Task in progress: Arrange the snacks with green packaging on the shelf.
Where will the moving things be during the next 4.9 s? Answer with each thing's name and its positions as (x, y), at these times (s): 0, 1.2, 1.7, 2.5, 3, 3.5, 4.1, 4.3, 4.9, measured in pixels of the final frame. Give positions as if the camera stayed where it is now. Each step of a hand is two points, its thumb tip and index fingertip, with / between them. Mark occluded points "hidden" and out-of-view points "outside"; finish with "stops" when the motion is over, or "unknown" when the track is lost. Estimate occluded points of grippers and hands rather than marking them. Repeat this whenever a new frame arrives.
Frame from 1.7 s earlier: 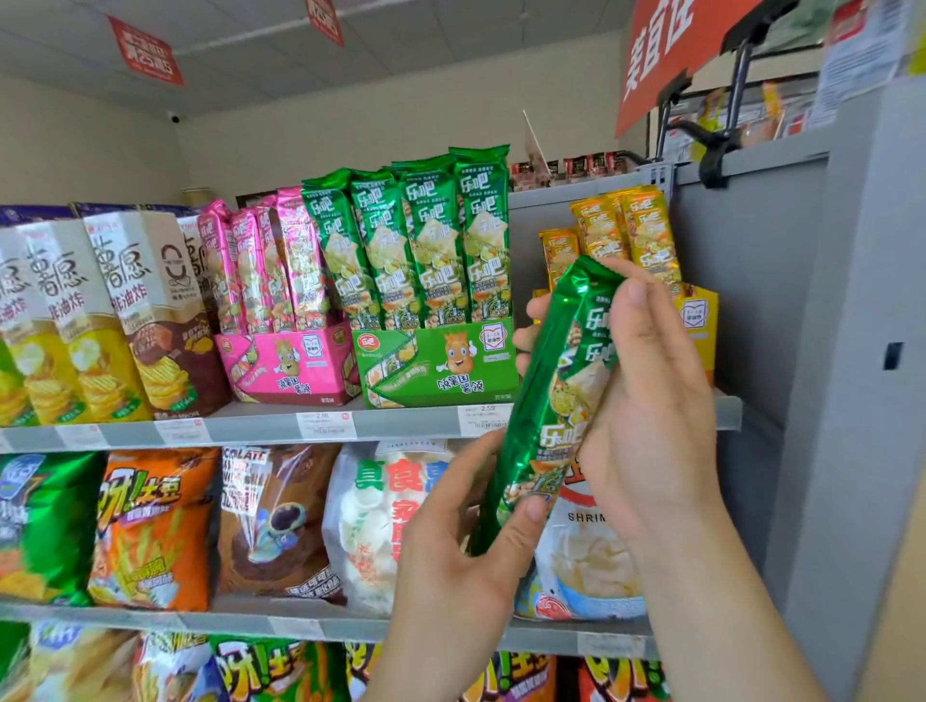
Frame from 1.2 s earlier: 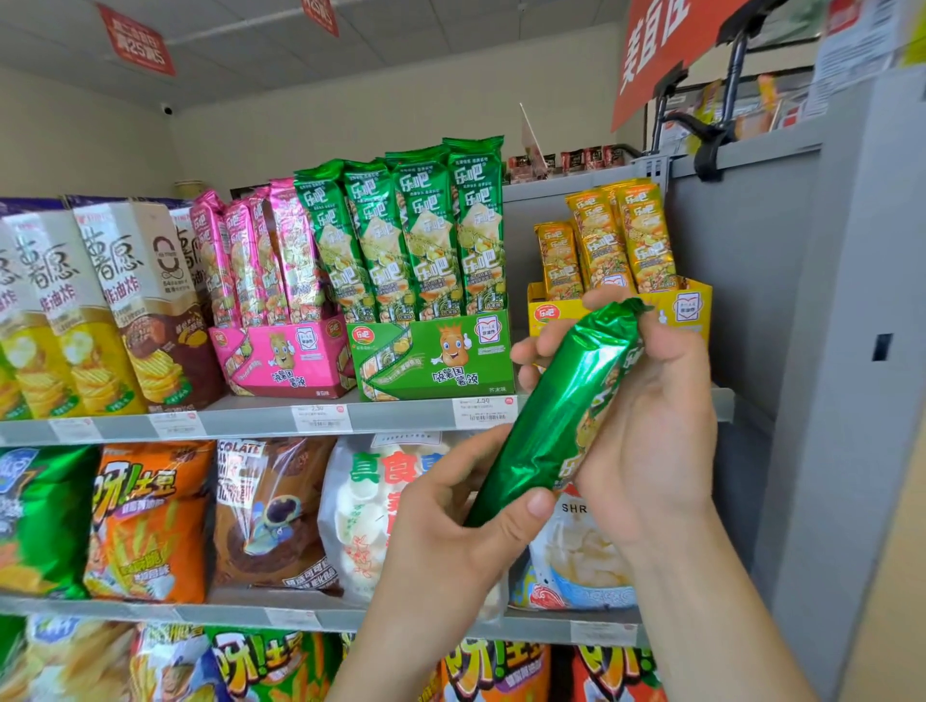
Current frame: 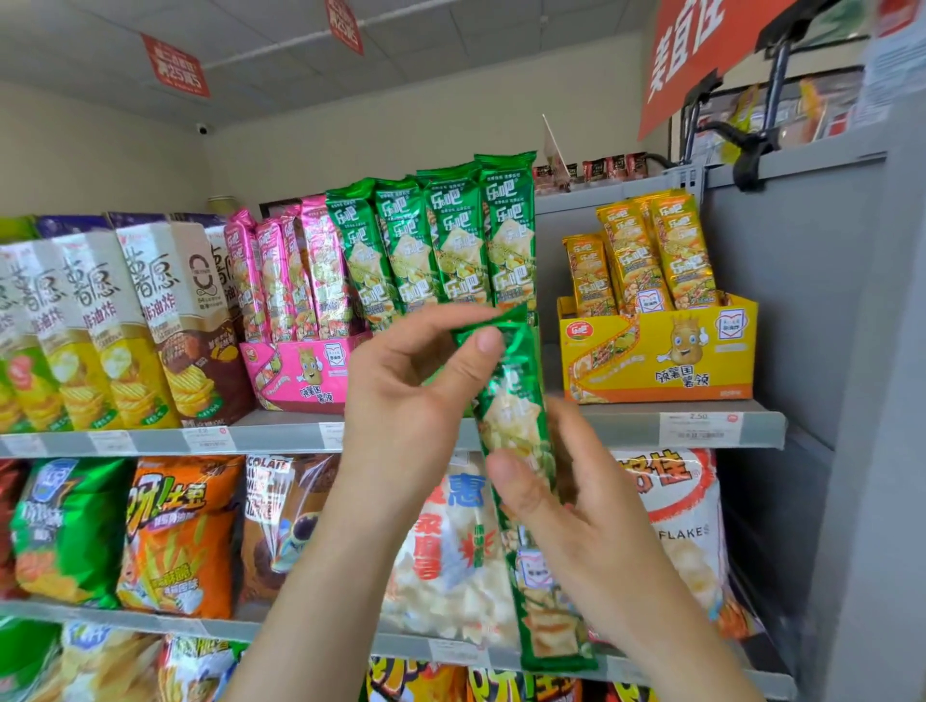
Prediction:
long green chip packet: (527, 485) hidden outside (472, 34) (458, 160) (458, 169) hidden hidden hidden
long green chip packet: hidden hidden hidden hidden hidden hidden hidden (450, 183) (512, 15)
left hand: (498, 337)/(511, 320) (433, 233)/(431, 194) (439, 226)/(440, 189) (464, 214)/(441, 208) (444, 210)/(437, 184) (472, 202)/(451, 199) (448, 202)/(457, 177) (449, 213)/(463, 176) (455, 212)/(472, 173)

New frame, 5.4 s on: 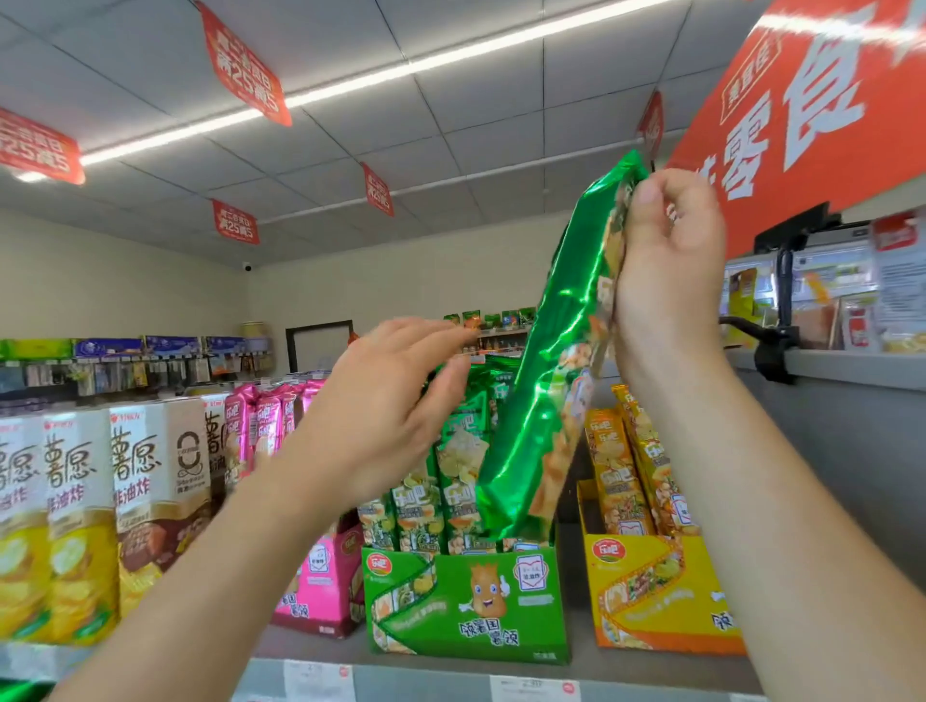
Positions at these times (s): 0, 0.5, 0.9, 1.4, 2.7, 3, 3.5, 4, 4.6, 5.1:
long green chip packet: (564, 355) (596, 557) outside outside outside outside (558, 699) (521, 642) (502, 648) (523, 640)
left hand: (464, 356)/(476, 335) (595, 650)/(584, 593) (615, 626)/(614, 653) (560, 594)/(547, 546) (489, 555)/(472, 547) (568, 620)/(483, 543) (612, 690)/(569, 642) (554, 602)/(522, 577) outside/(558, 652) outside/(582, 638)
right hand: (645, 188)/(634, 191) (693, 369)/(641, 350) (627, 621)/(620, 563) outside outside outside outside outside outside outside

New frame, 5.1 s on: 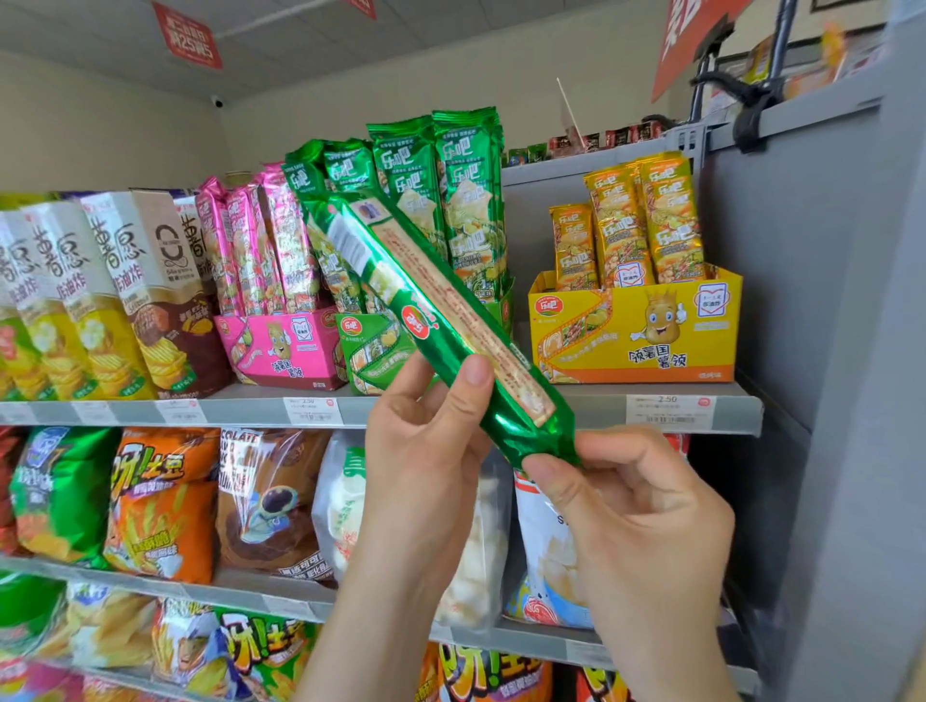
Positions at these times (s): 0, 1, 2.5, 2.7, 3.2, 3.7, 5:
long green chip packet: (441, 326) (403, 327) hidden outside (427, 113) hidden hidden
left hand: (503, 359)/(495, 334) (474, 377)/(445, 328) (438, 152)/(418, 161) (420, 151)/(436, 142) (385, 156)/(383, 182) (408, 155)/(426, 114) (425, 157)/(434, 144)
right hand: (523, 464)/(559, 448) (475, 487)/(517, 419) unknown

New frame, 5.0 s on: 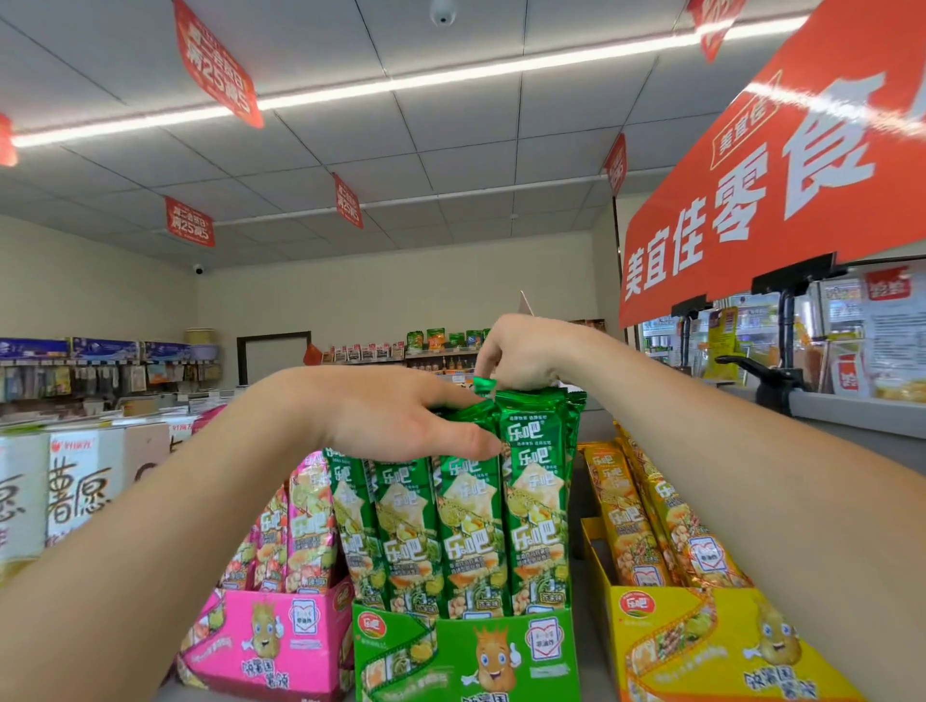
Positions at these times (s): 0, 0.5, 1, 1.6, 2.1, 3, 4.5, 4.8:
long green chip packet: (485, 386) (564, 240) (612, 312) (664, 512) outside outside outside outside
left hand: (515, 442)/(488, 398) (503, 445)/(487, 385) (433, 394)/(457, 400) outside/(641, 661) outside outside (468, 619)/(529, 630) outside/(592, 679)
right hand: (501, 372)/(477, 381) (646, 160)/(638, 139) (730, 250)/(732, 223) (659, 478)/(663, 376) outside/(642, 623) outside outside outside

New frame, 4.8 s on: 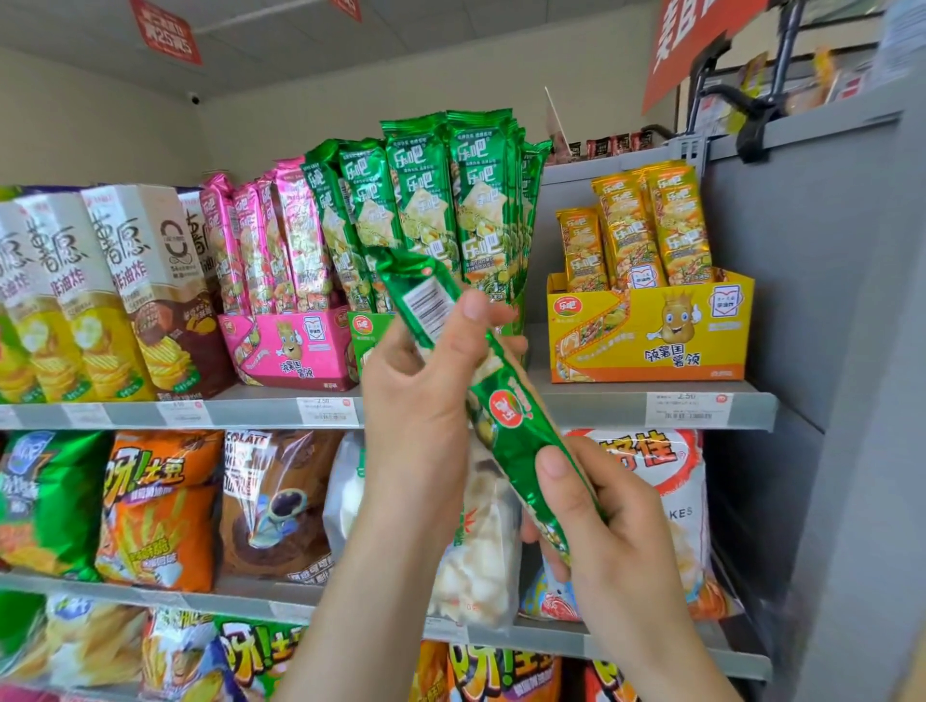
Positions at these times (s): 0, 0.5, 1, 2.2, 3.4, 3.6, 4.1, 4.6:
long green chip packet: (492, 398) (475, 362) (457, 355) (489, 311) outside (482, 64) hidden hidden
left hand: (486, 301)/(491, 306) (462, 306)/(471, 300) (512, 344)/(496, 343) (463, 310)/(491, 259) (466, 131)/(465, 159) (466, 130)/(478, 159) (467, 144)/(469, 147) (472, 170)/(462, 139)
right hand: (548, 460)/(513, 485) (593, 475)/(511, 462) (513, 510)/(544, 405) (473, 422)/(515, 300) outside outside (465, 150)/(461, 155) (421, 88)/(455, 179)

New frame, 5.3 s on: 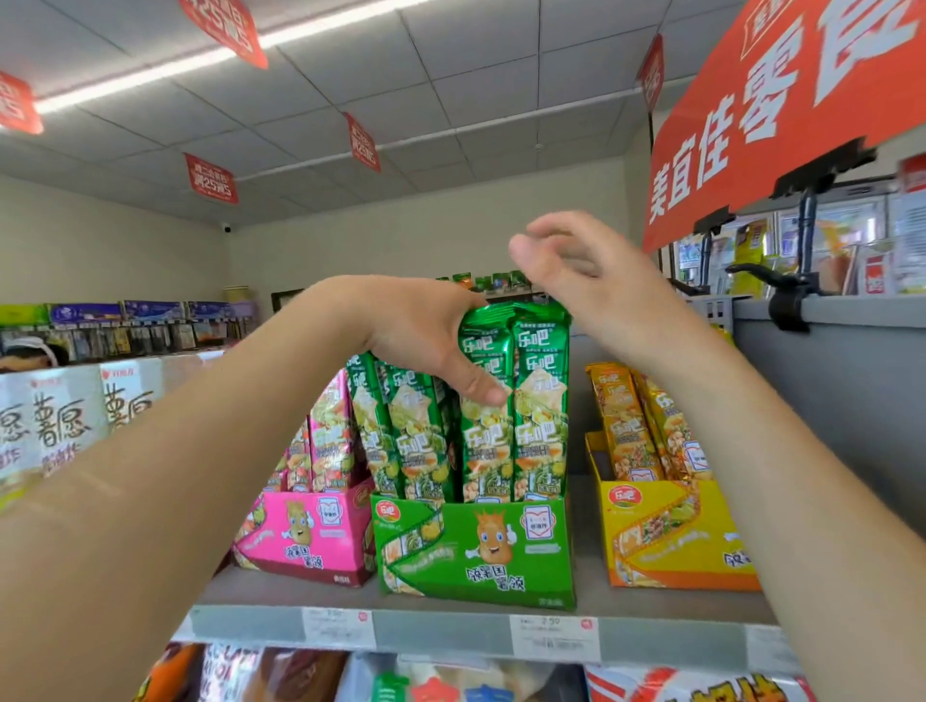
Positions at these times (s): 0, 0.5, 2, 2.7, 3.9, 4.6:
long green chip packet: (420, 446) (445, 444) (408, 353) (343, 575) outside outside
left hand: (515, 404)/(499, 317) (505, 374)/(500, 307) (410, 241)/(404, 192) (249, 415)/(301, 422) outside/(286, 662) outside/(401, 690)
right hand: (502, 250)/(516, 233) (524, 440)/(587, 280) (479, 357)/(468, 320) outside/(407, 584) outside outside

